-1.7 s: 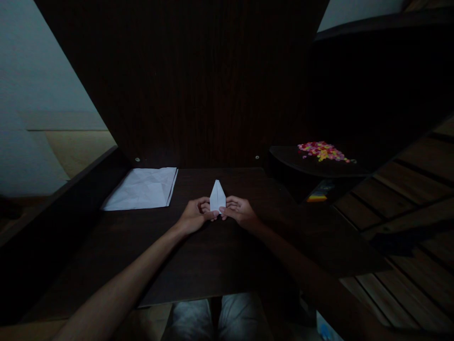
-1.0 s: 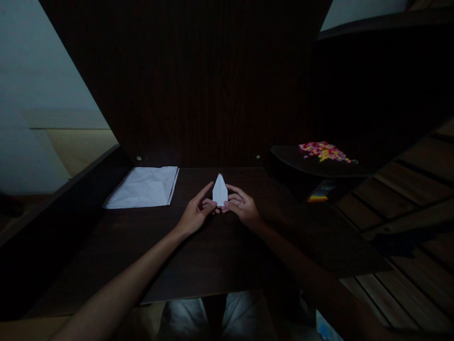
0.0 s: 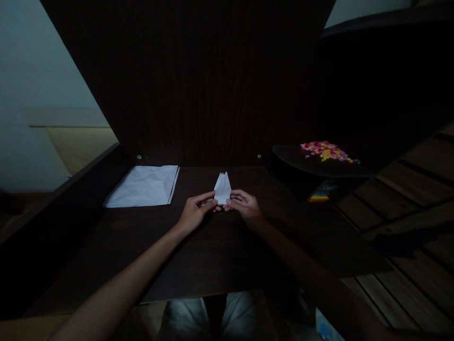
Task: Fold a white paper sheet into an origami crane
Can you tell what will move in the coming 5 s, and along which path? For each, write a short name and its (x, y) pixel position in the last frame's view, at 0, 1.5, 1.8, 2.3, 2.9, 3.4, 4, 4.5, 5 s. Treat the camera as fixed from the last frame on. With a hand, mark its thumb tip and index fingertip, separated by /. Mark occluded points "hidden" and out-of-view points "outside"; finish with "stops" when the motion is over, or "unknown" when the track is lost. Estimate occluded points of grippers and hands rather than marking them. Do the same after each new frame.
white paper origami crane: (223, 189) (222, 200) (222, 199) (221, 200) (222, 201) (221, 202) (219, 199) (222, 196) (224, 194)
left hand: (219, 202)/(218, 192) (221, 204)/(220, 202) (221, 204)/(210, 197) (221, 206)/(211, 194) (223, 207)/(221, 202) (222, 206)/(221, 205) (219, 202)/(217, 197) (220, 202)/(220, 199) (225, 207)/(225, 201)
right hand: (227, 202)/(227, 195) (225, 203)/(224, 201) (225, 204)/(230, 193) (225, 204)/(231, 194) (225, 206)/(230, 196) (223, 207)/(226, 206) (225, 205)/(223, 205) (225, 204)/(224, 202) (225, 202)/(233, 192)

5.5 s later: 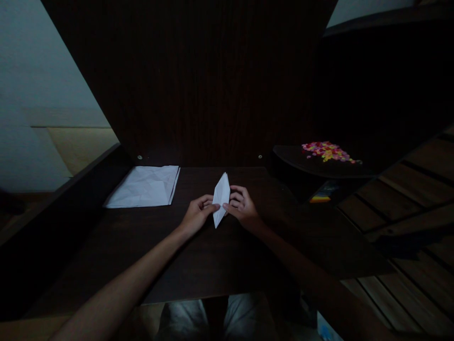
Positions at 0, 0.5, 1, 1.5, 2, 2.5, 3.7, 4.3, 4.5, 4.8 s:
left hand: (221, 206)/(221, 203) (220, 203)/(221, 205) (220, 205)/(217, 186) (218, 203)/(215, 195) (218, 203)/(219, 199) (219, 205)/(218, 203) (220, 203)/(221, 209) stops
right hand: (224, 206)/(230, 190) (226, 203)/(228, 190) (227, 204)/(225, 186) (226, 203)/(228, 190) (227, 203)/(224, 199) (224, 206)/(225, 201) (229, 206)/(224, 204) (227, 203)/(231, 190) stops

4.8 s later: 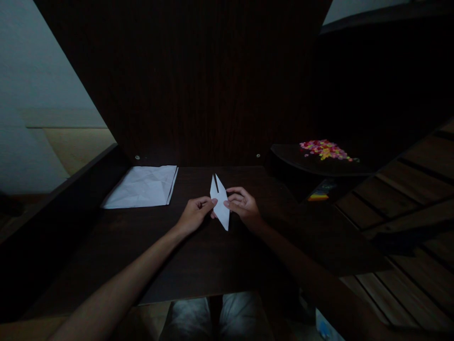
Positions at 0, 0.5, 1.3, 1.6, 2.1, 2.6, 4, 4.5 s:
white paper origami crane: (219, 202) (216, 197) (214, 196) (214, 197) (219, 204) (220, 204) (220, 206) (216, 212)
left hand: (219, 201)/(219, 211) (213, 195)/(215, 207) (215, 196)/(214, 205) (216, 199)/(215, 204) (221, 207)/(221, 209) (222, 209)/(221, 210) (217, 205)/(215, 208) (222, 213)/(226, 210)
right hand: (225, 203)/(228, 192) (220, 205)/(222, 202) (219, 210)/(221, 216) (218, 211)/(222, 217) (223, 203)/(229, 214) (223, 205)/(230, 212) (223, 205)/(229, 215) (227, 200)/(227, 208)

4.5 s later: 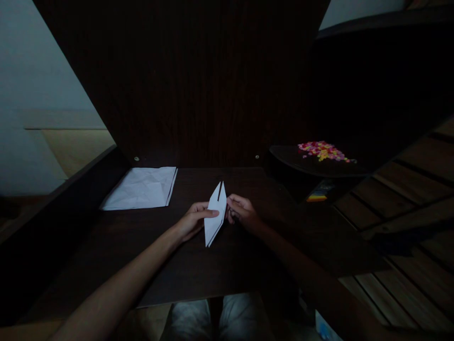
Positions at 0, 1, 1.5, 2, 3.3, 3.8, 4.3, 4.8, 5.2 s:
white paper origami crane: (216, 213) (219, 218) (219, 220) (218, 218) (219, 213) (220, 209) (221, 210) (225, 210) (225, 209)
left hand: (221, 215)/(225, 211) (210, 201)/(215, 196) (207, 202)/(212, 198) (211, 207)/(209, 201) (209, 198)/(206, 195) (212, 202)/(208, 201) (211, 198)/(211, 198) (216, 204)/(217, 202) (216, 204)/(216, 203)
right hand: (227, 201)/(226, 209) (222, 215)/(219, 215) (222, 216)/(220, 216) (221, 215)/(220, 215) (221, 210)/(222, 211) (223, 208)/(223, 209) (221, 206)/(224, 207) (219, 208)/(218, 205) (219, 207)/(218, 205)

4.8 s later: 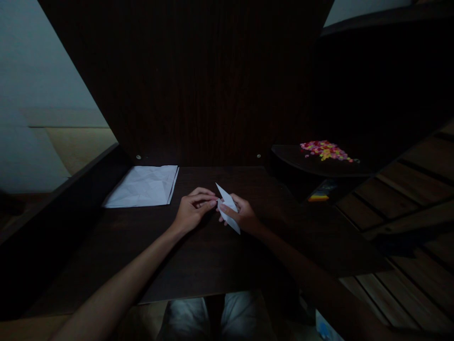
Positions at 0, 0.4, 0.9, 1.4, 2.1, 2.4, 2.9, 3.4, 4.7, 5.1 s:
left hand: (217, 203)/(219, 201) (218, 203)/(218, 202) (219, 203)/(216, 197) (219, 202)/(217, 202) (219, 204)/(217, 204) (218, 204)/(217, 203) (217, 206)/(216, 209) (216, 207)/(216, 209) (221, 204)/(217, 209) (214, 196)/(213, 203)

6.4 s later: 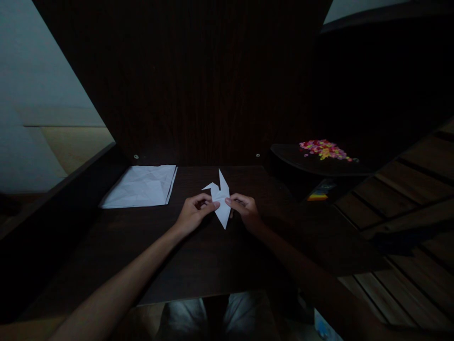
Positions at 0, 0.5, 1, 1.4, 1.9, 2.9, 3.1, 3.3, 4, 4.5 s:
left hand: (219, 204)/(217, 205) (216, 199)/(218, 193) (219, 203)/(217, 195) (221, 205)/(223, 201) (223, 206)/(222, 206) (222, 210)/(216, 197) (223, 211)/(215, 201) (222, 209)/(215, 204) (225, 210)/(223, 214) (224, 210)/(222, 215)
right hand: (226, 200)/(226, 207) (225, 202)/(224, 201) (227, 198)/(225, 193) (227, 197)/(223, 194) (224, 200)/(222, 195) (224, 200)/(226, 199) (223, 202)/(225, 207) (225, 201)/(227, 206) (227, 197)/(229, 206) (228, 196)/(230, 204)

